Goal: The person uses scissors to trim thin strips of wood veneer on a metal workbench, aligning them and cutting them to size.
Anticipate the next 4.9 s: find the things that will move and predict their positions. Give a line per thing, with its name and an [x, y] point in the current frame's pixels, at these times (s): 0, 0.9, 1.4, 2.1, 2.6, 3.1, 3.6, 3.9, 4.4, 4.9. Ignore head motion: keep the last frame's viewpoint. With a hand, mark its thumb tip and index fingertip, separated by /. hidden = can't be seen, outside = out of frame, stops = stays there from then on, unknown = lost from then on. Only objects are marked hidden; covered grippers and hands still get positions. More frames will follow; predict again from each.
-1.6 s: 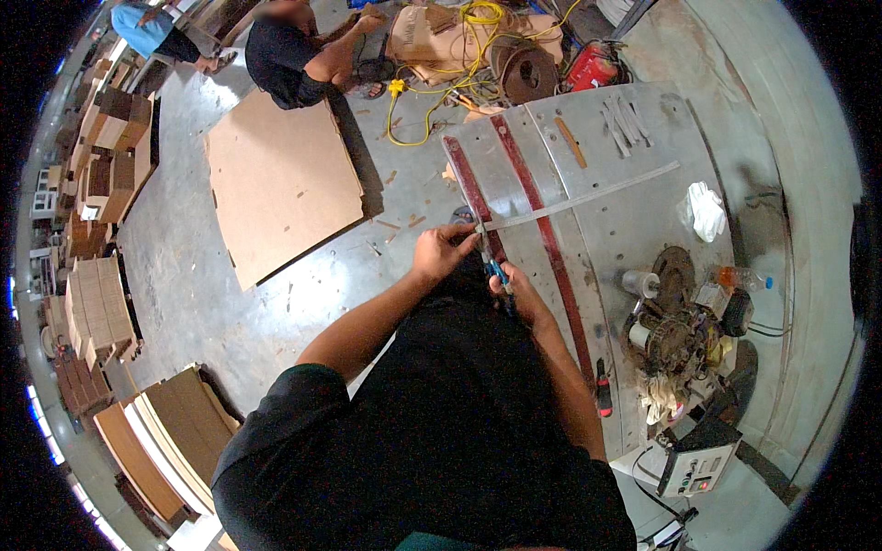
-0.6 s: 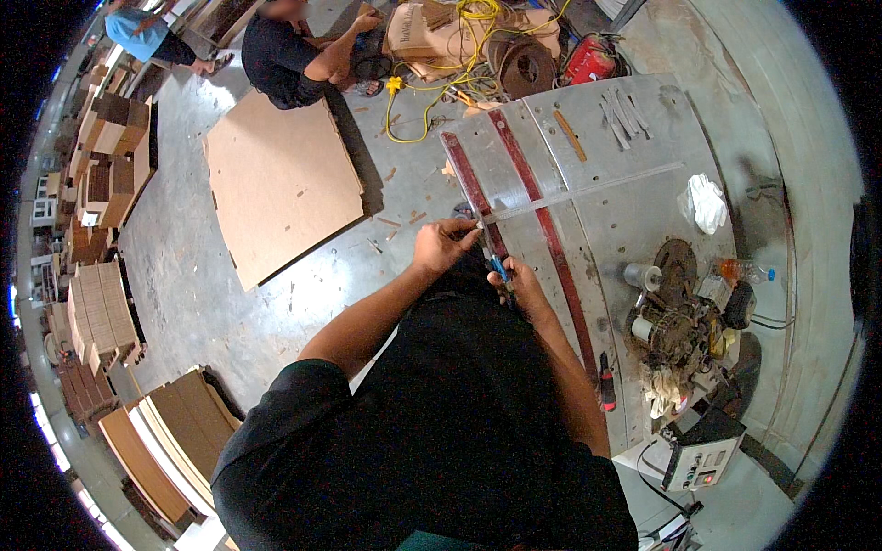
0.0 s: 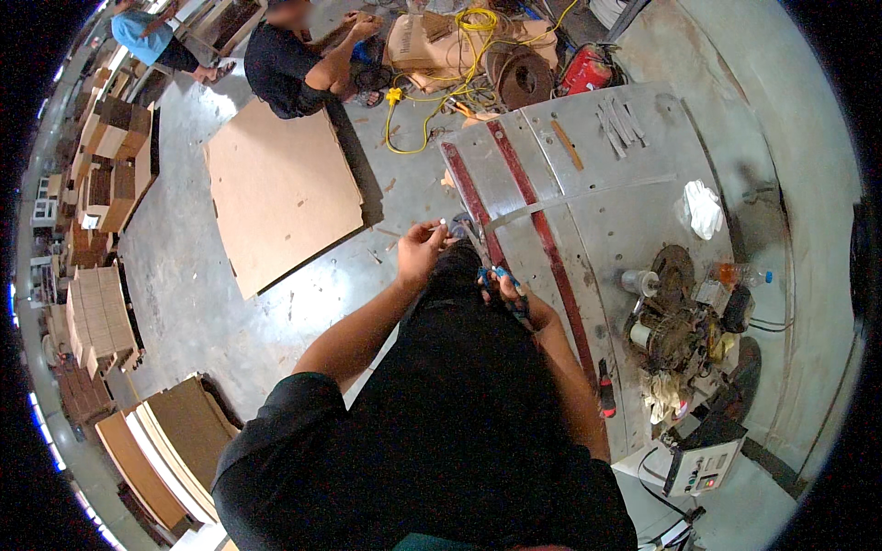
blue-handled scissors: [488, 267] [498, 268] [492, 273] [493, 272] [486, 261] [498, 265] [476, 277] [483, 283] [492, 287] [520, 289]
long thin pale strip: [582, 194] [582, 194] [582, 194] [582, 194] [593, 191] [595, 185] [594, 178] [584, 188] [600, 196] [579, 192]
left hand: [444, 226]/[445, 225] [489, 174]/[480, 168] [395, 228]/[386, 226] [460, 190]/[459, 198] [510, 214]/[500, 223] [517, 207]/[508, 220] [518, 197]/[514, 210] [519, 197]/[518, 213] [552, 206]/[550, 220] [538, 205]/[538, 219]
right hand: [501, 275]/[482, 284] [499, 289]/[485, 277] [496, 288]/[483, 283] [493, 294]/[483, 281] [482, 296]/[481, 273] [482, 307]/[486, 269] [478, 305]/[477, 283] [480, 303]/[481, 278] [489, 311]/[493, 280] [509, 321]/[518, 294]

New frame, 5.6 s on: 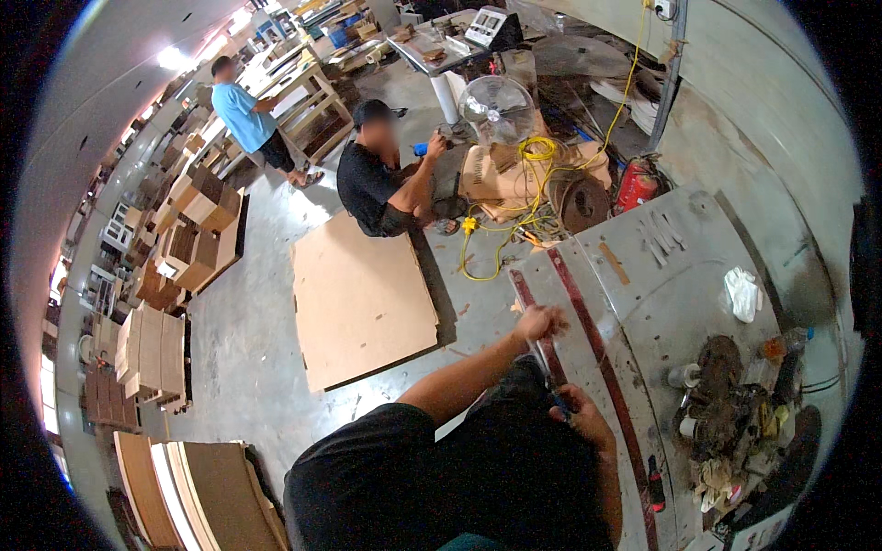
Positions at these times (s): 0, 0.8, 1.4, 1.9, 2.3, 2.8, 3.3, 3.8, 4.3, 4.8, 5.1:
blue-handled scissors: [554, 391] [570, 383] [623, 405] [614, 408] [618, 403] stops
long thin pale strip: [634, 300] [634, 300] [634, 300] [634, 300] [651, 289] [640, 297] [669, 306] [657, 311] [652, 313] [643, 312] [641, 310]
left hand: [558, 303]/[562, 310] [550, 245]/[552, 253] [576, 351]/[570, 344] [600, 368]/[587, 353] [593, 371]/[586, 352] [595, 373]/[594, 356] [595, 370]/[601, 361] [573, 369]/[578, 358] [563, 367]/[566, 358] [552, 337]/[551, 337] [556, 348]/[549, 334]
right hand: [551, 411]/[557, 395] [578, 399]/[572, 389] [615, 403]/[603, 411] [605, 408]/[597, 413] [610, 403]/[599, 413] stops

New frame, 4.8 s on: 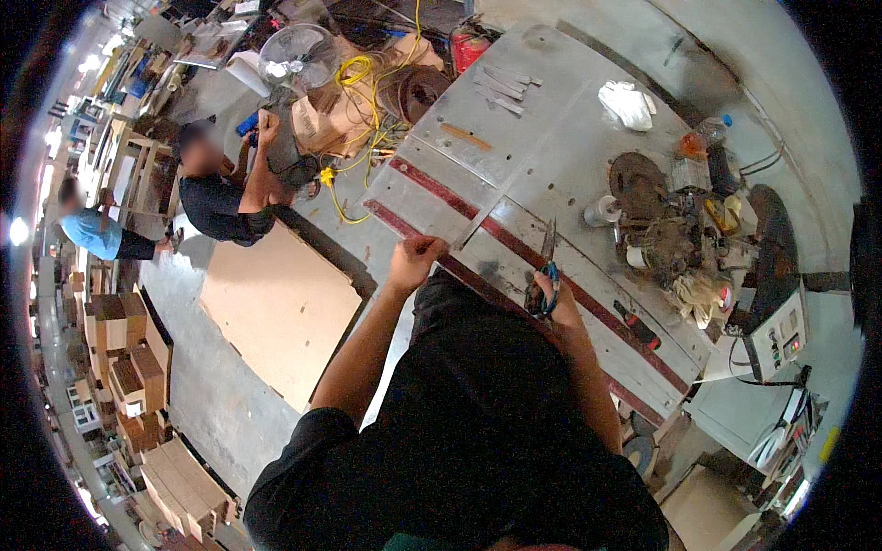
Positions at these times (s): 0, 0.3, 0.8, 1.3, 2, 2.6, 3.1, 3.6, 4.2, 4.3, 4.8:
blue-handled scissors: [549, 267] [548, 266] [548, 267] [546, 268] [548, 269] [545, 267] [546, 272] [543, 271] [519, 275] stops
long thin pale strip: [521, 168] [518, 167] [520, 166] [518, 169] [543, 125] [535, 134] stops
left hand: [440, 244]/[441, 244] [451, 252]/[438, 242] [465, 257]/[445, 246] [465, 255]/[450, 250] [497, 191]/[477, 187] [455, 227]/[445, 228] [472, 242]/[461, 249] [488, 260]/[484, 255] [547, 232]/[553, 223] [563, 209]/[571, 210] [556, 194]/[574, 208]
right hand: [534, 275]/[537, 288] [536, 271]/[535, 285] [536, 271]/[533, 285] [533, 275]/[535, 287] [536, 273]/[532, 284] [532, 274]/[536, 288] [531, 276]/[532, 289] [524, 279]/[530, 290] [542, 283]/[552, 275] [542, 289]/[550, 280] [540, 292]/[546, 287]

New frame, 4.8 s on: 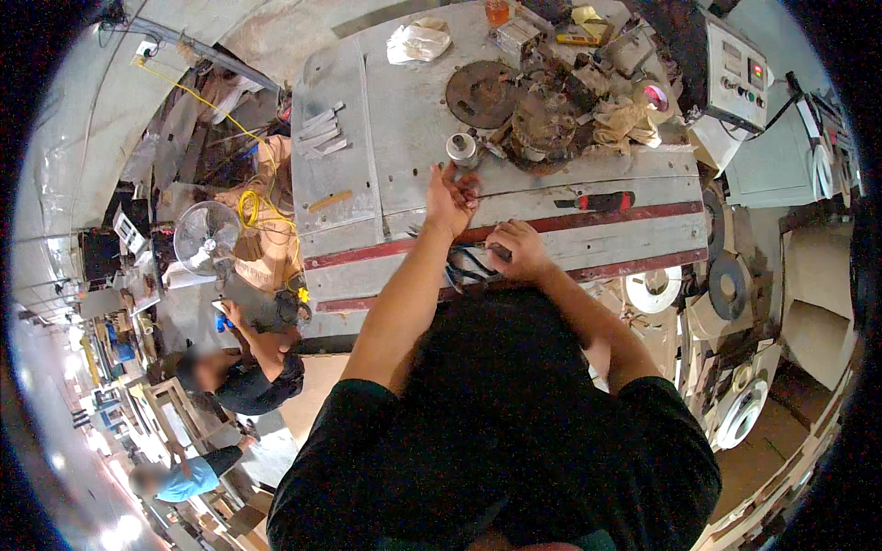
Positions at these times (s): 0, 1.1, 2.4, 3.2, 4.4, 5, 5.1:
left hand: [435, 166]/[459, 161] [437, 166]/[457, 162] [440, 181]/[464, 179] [445, 273]/[440, 273] [458, 272]/[448, 273] stops

